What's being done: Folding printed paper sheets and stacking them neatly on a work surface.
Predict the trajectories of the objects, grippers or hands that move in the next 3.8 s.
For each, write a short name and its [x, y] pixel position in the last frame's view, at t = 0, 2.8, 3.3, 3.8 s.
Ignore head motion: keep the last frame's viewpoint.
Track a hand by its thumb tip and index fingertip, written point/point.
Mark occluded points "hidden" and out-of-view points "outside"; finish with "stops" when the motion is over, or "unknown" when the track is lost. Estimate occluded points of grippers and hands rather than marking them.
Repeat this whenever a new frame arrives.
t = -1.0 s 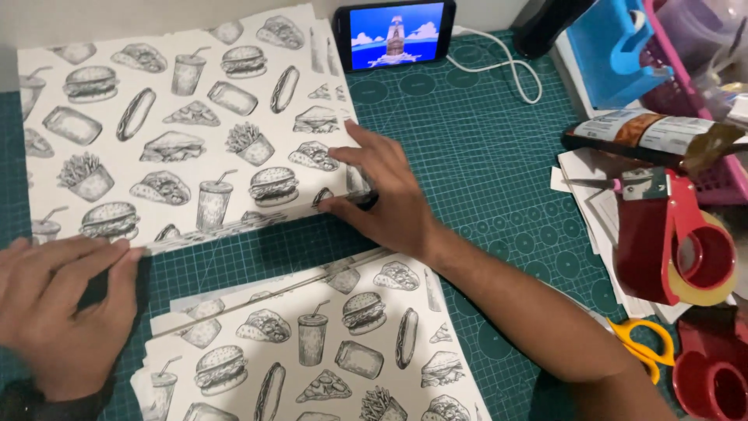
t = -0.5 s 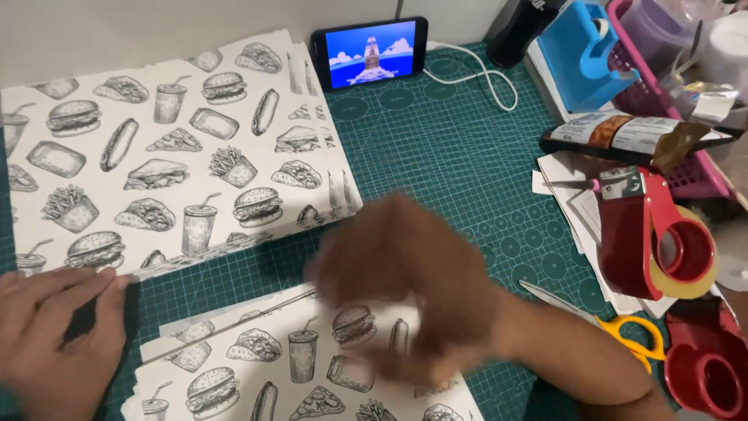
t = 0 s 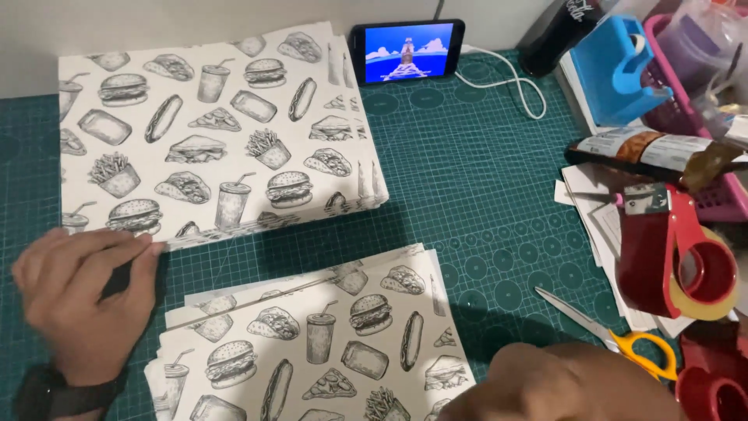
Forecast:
snack bag: [654, 156] [607, 209] [440, 389] [439, 393]
left hand: [159, 236]/[142, 246] [378, 339]/[367, 317] outside/[400, 323] outside/[401, 320]

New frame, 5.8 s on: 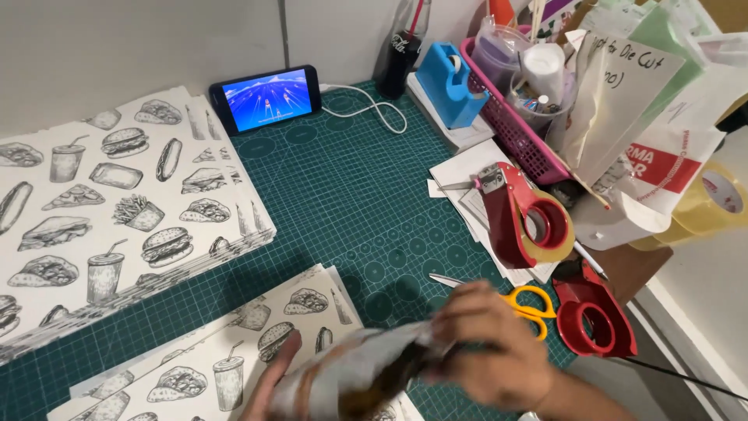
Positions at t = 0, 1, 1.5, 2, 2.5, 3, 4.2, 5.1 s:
snack bag: [351, 374] [503, 129] [505, 135] stops
stack of food-print paper sheets: [234, 374] [234, 374] [234, 374] [234, 374] [234, 374] [234, 374] [234, 374] [244, 395]
right hand: [460, 365]/[433, 364] [529, 141]/[534, 136] [523, 219]/[529, 204] unknown

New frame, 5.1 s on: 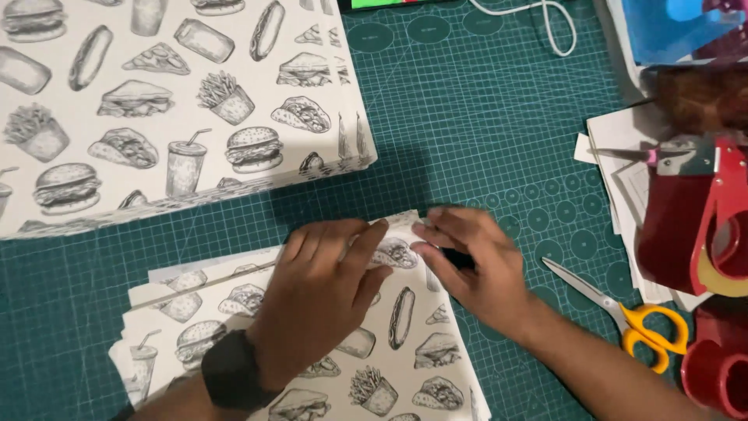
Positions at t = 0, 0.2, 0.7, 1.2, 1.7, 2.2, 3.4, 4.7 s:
left hand: [389, 269]/[384, 229] [382, 265]/[378, 249] [373, 269]/[377, 271] [374, 267]/[385, 266] [367, 262]/[387, 267] [366, 267]/[387, 272] [375, 275]/[386, 272] [361, 268]/[383, 277]
right hand: [417, 257]/[433, 217] [428, 271]/[443, 248] [436, 273]/[444, 259] [438, 257]/[459, 237] [424, 253]/[448, 209] [421, 250]/[446, 209] [438, 262]/[458, 245] [422, 250]/[439, 212]

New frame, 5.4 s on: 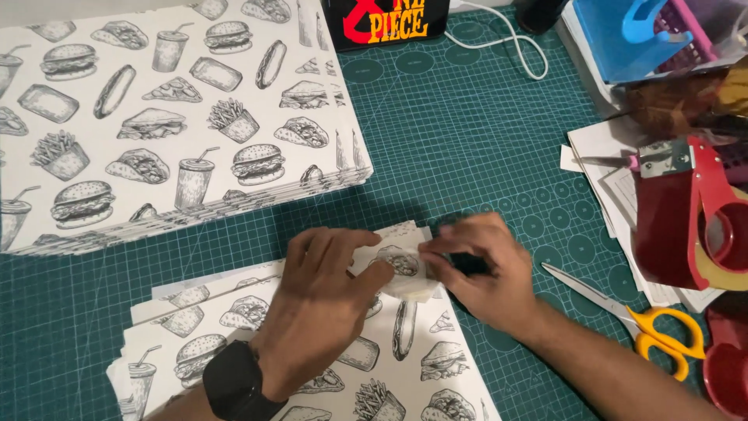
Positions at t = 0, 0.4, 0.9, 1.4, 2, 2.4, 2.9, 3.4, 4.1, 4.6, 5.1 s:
right hand: [428, 260]/[446, 235] [418, 258]/[432, 226] [419, 256]/[435, 228] [419, 256]/[434, 220] [420, 253]/[435, 218] [437, 258]/[450, 242] [432, 263]/[447, 245] [423, 259]/[438, 229] [423, 266]/[437, 235] [420, 262]/[432, 233] [420, 261]/[429, 228]

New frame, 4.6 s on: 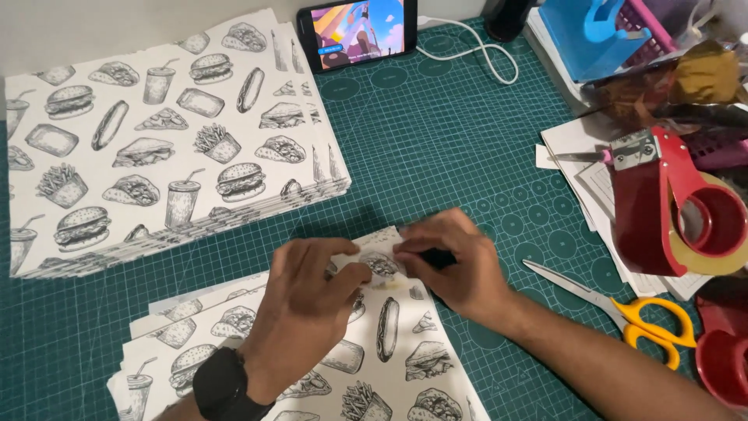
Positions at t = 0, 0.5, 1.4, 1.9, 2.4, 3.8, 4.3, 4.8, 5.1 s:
stack of food-print paper sheets: [294, 349] [293, 351] [293, 354] [291, 351] [290, 353] [308, 358] stops
left hand: [351, 290]/[362, 279] [351, 290]/[366, 281] [341, 283]/[360, 287] [337, 285]/[361, 284] [337, 285]/[361, 284] [346, 289]/[352, 289] [344, 287]/[358, 289] [347, 287]/[362, 289] [353, 290]/[361, 278]

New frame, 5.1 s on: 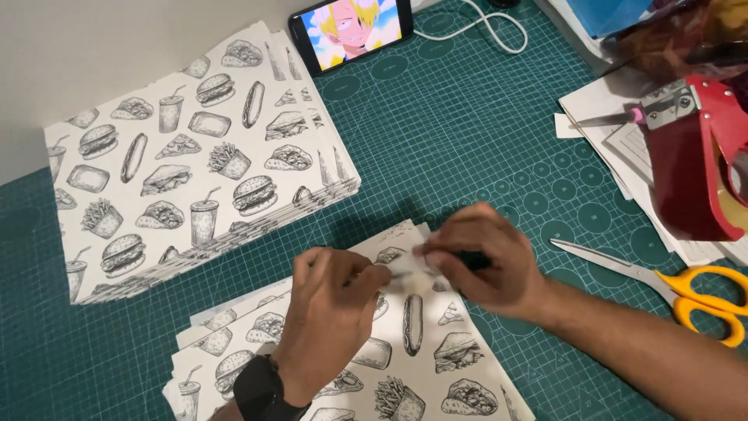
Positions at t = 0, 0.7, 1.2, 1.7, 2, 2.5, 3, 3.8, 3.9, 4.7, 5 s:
left hand: [375, 287]/[381, 275] [369, 284]/[381, 275] [361, 286]/[381, 273] [357, 282]/[379, 279] [365, 283]/[379, 280] [365, 283]/[381, 283] [372, 284]/[380, 278] stops
right hand: [425, 260]/[428, 241] [420, 256]/[421, 225] [422, 257]/[423, 226] [420, 258]/[421, 220] [418, 267]/[422, 234] [418, 260]/[419, 227] [416, 262]/[417, 231] [418, 260]/[420, 226] [417, 261]/[417, 230] [426, 251]/[427, 228] [416, 261]/[421, 235]

